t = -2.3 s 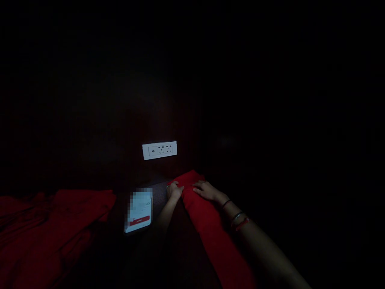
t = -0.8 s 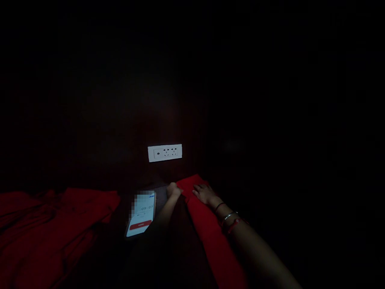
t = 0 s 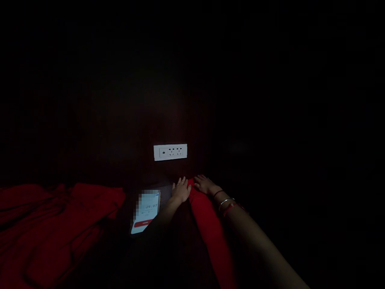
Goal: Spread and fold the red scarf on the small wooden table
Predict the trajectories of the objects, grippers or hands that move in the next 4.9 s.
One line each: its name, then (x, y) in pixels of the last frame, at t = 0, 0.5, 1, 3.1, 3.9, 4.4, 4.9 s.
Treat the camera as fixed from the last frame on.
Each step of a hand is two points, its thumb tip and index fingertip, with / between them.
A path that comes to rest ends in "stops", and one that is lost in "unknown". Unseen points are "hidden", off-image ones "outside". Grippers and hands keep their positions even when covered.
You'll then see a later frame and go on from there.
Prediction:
left hand: (189, 187)/(187, 182) (185, 186)/(180, 183) (187, 184)/(188, 179) (194, 183)/(194, 184) (192, 175)/(195, 178) (193, 185)/(193, 186) (184, 187)/(178, 174)
right hand: (194, 185)/(195, 178) (197, 185)/(199, 184) (194, 180)/(189, 173) (202, 171)/(201, 171) (204, 168)/(202, 169) (204, 166)/(204, 166) (197, 182)/(195, 175)

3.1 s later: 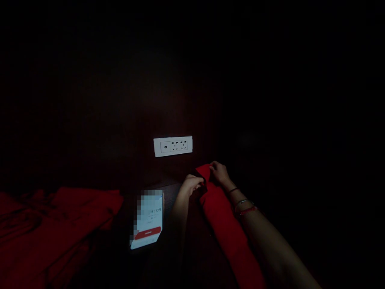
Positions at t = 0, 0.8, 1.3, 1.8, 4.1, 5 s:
folded red scarf: (225, 229) (226, 229) (224, 229) (225, 230) (239, 237) (239, 237)
left hand: (203, 182)/(203, 183) (200, 172)/(204, 175) (202, 183)/(202, 185) (191, 187)/(182, 172) (199, 190)/(197, 181) (200, 274)/(196, 244)
right hand: (210, 167)/(209, 167) (212, 164)/(210, 165) (213, 161)/(212, 162) (206, 179)/(202, 172) (210, 196)/(214, 190) (224, 246)/(233, 220)

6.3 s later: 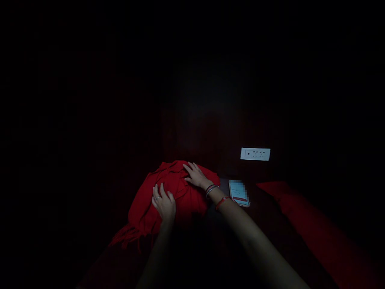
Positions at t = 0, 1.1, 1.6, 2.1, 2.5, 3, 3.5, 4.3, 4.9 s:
red fringed scarf: (180, 181) hidden (213, 194) (242, 193) (226, 203) (245, 202) (225, 221) (223, 200) (214, 203)
left hand: (168, 192)/(162, 183) (185, 192)/(178, 182) (180, 193)/(174, 183) (188, 193)/(181, 182) (196, 205)/(203, 197) (193, 198)/(195, 191) (198, 208)/(201, 198) (194, 204)/(197, 188) (193, 201)/(192, 187)

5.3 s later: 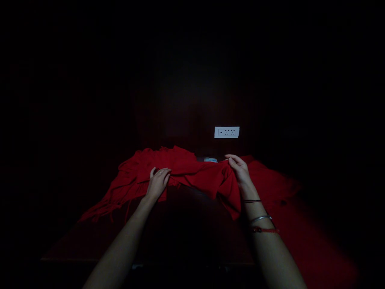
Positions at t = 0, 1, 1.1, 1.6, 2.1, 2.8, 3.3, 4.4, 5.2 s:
red fringed scarf: (196, 174) (183, 186) (178, 184) (167, 209) (176, 197) (163, 189) (189, 192) (192, 198) (198, 200)
left hand: (169, 175)/(171, 171) (168, 178)/(167, 182) (161, 172)/(160, 178) (126, 213)/(130, 211) (153, 183)/(158, 177) (129, 180)/(139, 176) (177, 196)/(182, 183) (160, 221)/(169, 211) (181, 205)/(186, 195)
right hand: (228, 160)/(225, 157) (202, 177)/(199, 171) (198, 193)/(193, 178) (198, 210)/(201, 214) (207, 182)/(203, 179) (193, 191)/(182, 184) (202, 184)/(198, 178) (232, 207)/(227, 204) (237, 194)/(238, 190)

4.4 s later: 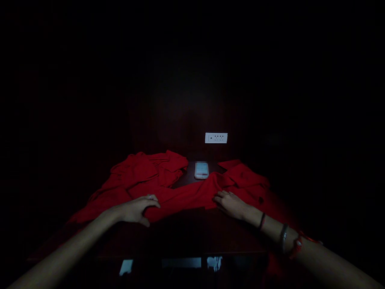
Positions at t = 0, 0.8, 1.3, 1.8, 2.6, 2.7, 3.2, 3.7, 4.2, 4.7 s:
red fringed scarf: (182, 197) (187, 199) (180, 189) (167, 178) (191, 181) (189, 180) (175, 189) (183, 193) (174, 159) (174, 186)
left hand: (151, 219)/(160, 209) (172, 204)/(176, 194) (153, 177)/(153, 180) (126, 162)/(127, 164) (157, 184)/(158, 184) (152, 178)/(153, 179) (127, 180)/(129, 182) (160, 201)/(167, 193) (133, 158)/(134, 156) (149, 186)/(157, 182)
right hand: (218, 205)/(214, 202) (223, 192)/(223, 189) (231, 180)/(228, 180) (224, 170)/(219, 166) (256, 145)/(254, 146) (250, 150)/(247, 150) unknown

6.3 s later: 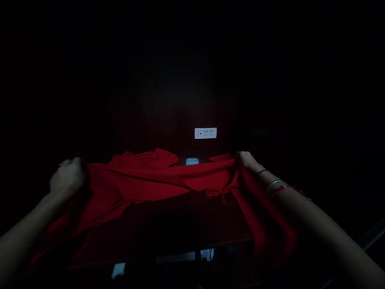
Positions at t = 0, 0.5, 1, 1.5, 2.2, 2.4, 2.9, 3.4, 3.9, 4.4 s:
red fringed scarf: (159, 180) (168, 187) (161, 185) (164, 194) (168, 171) (164, 194) (161, 208) (162, 208) stops
left hand: (85, 168)/(85, 166) (137, 186)/(140, 186) (129, 181)/(131, 182) (136, 186)/(142, 183) (116, 153)/(123, 147) (123, 167)/(125, 165) (171, 204)/(176, 189) (158, 207)/(162, 192) (165, 199)/(169, 185) (173, 187)/(178, 176)
right hand: (239, 162)/(235, 161) (217, 172)/(214, 171) (213, 179)/(212, 182) (209, 189)/(208, 191) (228, 124)/(229, 123) (218, 151)/(219, 147) (214, 201)/(211, 193) unknown

